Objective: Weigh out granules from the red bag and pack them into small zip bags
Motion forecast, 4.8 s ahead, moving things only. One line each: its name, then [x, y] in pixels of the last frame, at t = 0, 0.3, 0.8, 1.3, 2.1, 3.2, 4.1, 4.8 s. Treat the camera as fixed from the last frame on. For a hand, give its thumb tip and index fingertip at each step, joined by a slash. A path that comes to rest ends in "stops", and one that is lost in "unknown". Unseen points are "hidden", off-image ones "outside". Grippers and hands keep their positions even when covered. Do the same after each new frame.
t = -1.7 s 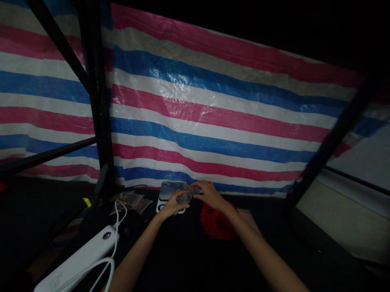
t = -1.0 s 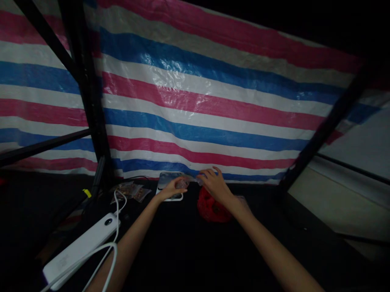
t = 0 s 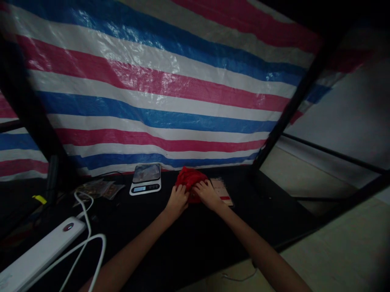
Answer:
small clear plastic cup: [196, 191] [193, 191] [193, 194] [192, 186] [161, 161] [193, 176] [198, 194] [190, 196]
red plastic bag: [191, 183] [192, 182] [190, 185] [186, 188] [186, 188] [186, 188] [188, 194] [186, 192]
small clear zip bag: [146, 173] [146, 173] [146, 173] [145, 172] [149, 165] [146, 171] [143, 174] [143, 174]
left hand: [188, 201]/[188, 194] [187, 191]/[189, 191] [182, 202]/[183, 197] [151, 178]/[150, 166] [156, 168]/[156, 160] [150, 170]/[147, 161] [177, 200]/[181, 201] [176, 216]/[184, 210]
right hand: [198, 192]/[192, 189] [195, 195]/[190, 190] [193, 197]/[191, 189] [191, 191]/[189, 182] [160, 165]/[158, 158] [191, 178]/[191, 173] [199, 194]/[197, 190] [198, 195]/[191, 189]

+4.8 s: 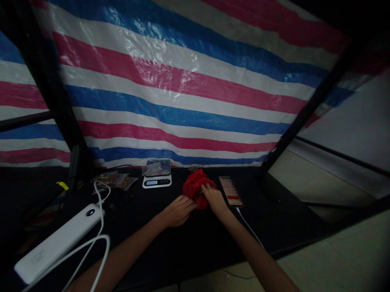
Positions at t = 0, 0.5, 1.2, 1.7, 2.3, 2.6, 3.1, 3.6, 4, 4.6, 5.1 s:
small clear plastic cup: [200, 192] [202, 189] [202, 185] [196, 187] [197, 190] [202, 189] [192, 182] [191, 182] [194, 185] [204, 176] [193, 182]
red plastic bag: [198, 188] [199, 186] [202, 183] [195, 182] [194, 185] [194, 184] [190, 180] [191, 179] [194, 179] [196, 184] [196, 187]
left hand: [188, 210]/[197, 205] [190, 194]/[181, 192] [193, 186]/[193, 180] [183, 180]/[184, 179] [179, 181]/[181, 183] [180, 181]/[181, 183] [179, 178]/[181, 178] [180, 178]/[181, 178] [184, 178]/[185, 178] [181, 178]/[182, 180] [159, 168]/[159, 162]
right hand: [209, 192]/[202, 186] [209, 186]/[203, 182] [208, 186]/[202, 181] [199, 194]/[194, 182] [195, 193]/[193, 185] [197, 192]/[197, 183] [191, 185]/[192, 176] [191, 186]/[190, 178] [191, 187]/[191, 180] [203, 177]/[204, 171] [190, 184]/[190, 176]

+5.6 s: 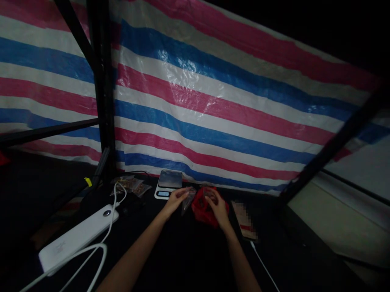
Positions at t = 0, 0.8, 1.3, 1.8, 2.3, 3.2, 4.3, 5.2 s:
small clear plastic cup: [210, 195] [196, 195] [219, 197] [223, 203] [220, 209] [217, 209] [183, 205] [190, 201]
small clear zip bag: [188, 200] [186, 208] [176, 183] [169, 184] [169, 184] [169, 184] [143, 181] [177, 178]
left hand: [190, 195]/[192, 190] [191, 200]/[192, 195] [180, 180]/[179, 175] [191, 185]/[190, 175] [207, 204]/[204, 194] [210, 193]/[210, 190] [150, 179]/[149, 176] [181, 189]/[181, 176]
right hand: [208, 198]/[208, 190] [200, 195]/[192, 189] [221, 200]/[218, 191] [224, 208]/[222, 198] [223, 212]/[220, 207] [215, 211]/[213, 204] [182, 210]/[181, 200] [190, 206]/[189, 196]

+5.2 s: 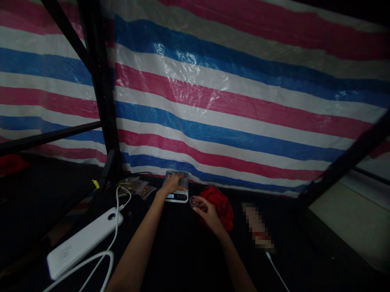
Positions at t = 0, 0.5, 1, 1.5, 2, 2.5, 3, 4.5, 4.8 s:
small clear plastic cup: [195, 203] [200, 178] [198, 178] [218, 207] [222, 214] [213, 211] [214, 212] [213, 213] [214, 209]
small clear zip bag: [179, 179] [189, 179] [190, 180] [179, 178] [174, 180] stops
left hand: [185, 190]/[185, 176] [194, 187]/[195, 175] [197, 188]/[196, 176] [181, 182]/[179, 169] [210, 212]/[198, 214] [202, 207]/[202, 200] [202, 200]/[204, 202] [206, 206]/[204, 199] [203, 204]/[201, 198]
right hand: [195, 208]/[193, 197] [198, 182]/[197, 172] [200, 178]/[194, 174] [217, 210]/[215, 201] [224, 216]/[222, 205] [213, 213]/[213, 204] [215, 215]/[215, 207] [210, 216]/[212, 207] [212, 213]/[214, 204]

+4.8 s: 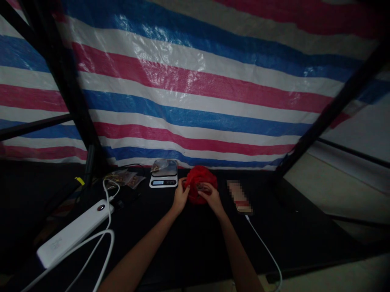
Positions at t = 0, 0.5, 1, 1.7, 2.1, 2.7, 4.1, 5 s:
small clear plastic cup: [202, 188] [199, 188] [204, 178] [193, 178] [206, 186] [214, 193] [172, 215] [172, 215]
small clear zip bag: [162, 168] [165, 166] [183, 179] [185, 184] [167, 162] [164, 169] [157, 174] [146, 175]
left hand: [191, 186]/[189, 180] [165, 169]/[164, 159] [186, 183]/[190, 176] [193, 188]/[197, 181] [175, 166]/[173, 160] [170, 178]/[169, 169] [161, 179]/[149, 165] [151, 172]/[147, 170]
right hand: [200, 192]/[201, 184] [198, 192]/[199, 183] [203, 183]/[203, 173] [200, 179]/[190, 176] [206, 190]/[206, 182] [210, 197]/[213, 189] [163, 179]/[161, 178] [174, 185]/[171, 182]

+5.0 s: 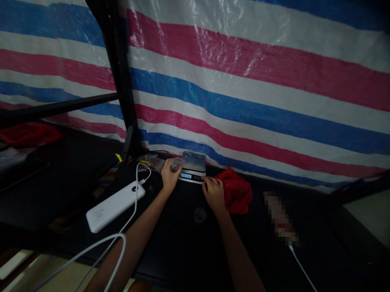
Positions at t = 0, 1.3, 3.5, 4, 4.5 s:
small clear plastic cup: [200, 215] [200, 215] [242, 202] [244, 213] [253, 209]
red plastic bag: [234, 191] [234, 191] hidden [245, 198] [242, 200]
small clear zip bag: [176, 165] [200, 182] [195, 163] stops
left hand: [182, 164]/[179, 161] [198, 178]/[199, 177] unknown
right hand: [204, 183]/[201, 178] [207, 181]/[205, 179] [244, 207]/[243, 197] [245, 222]/[243, 205] [254, 217]/[256, 205]

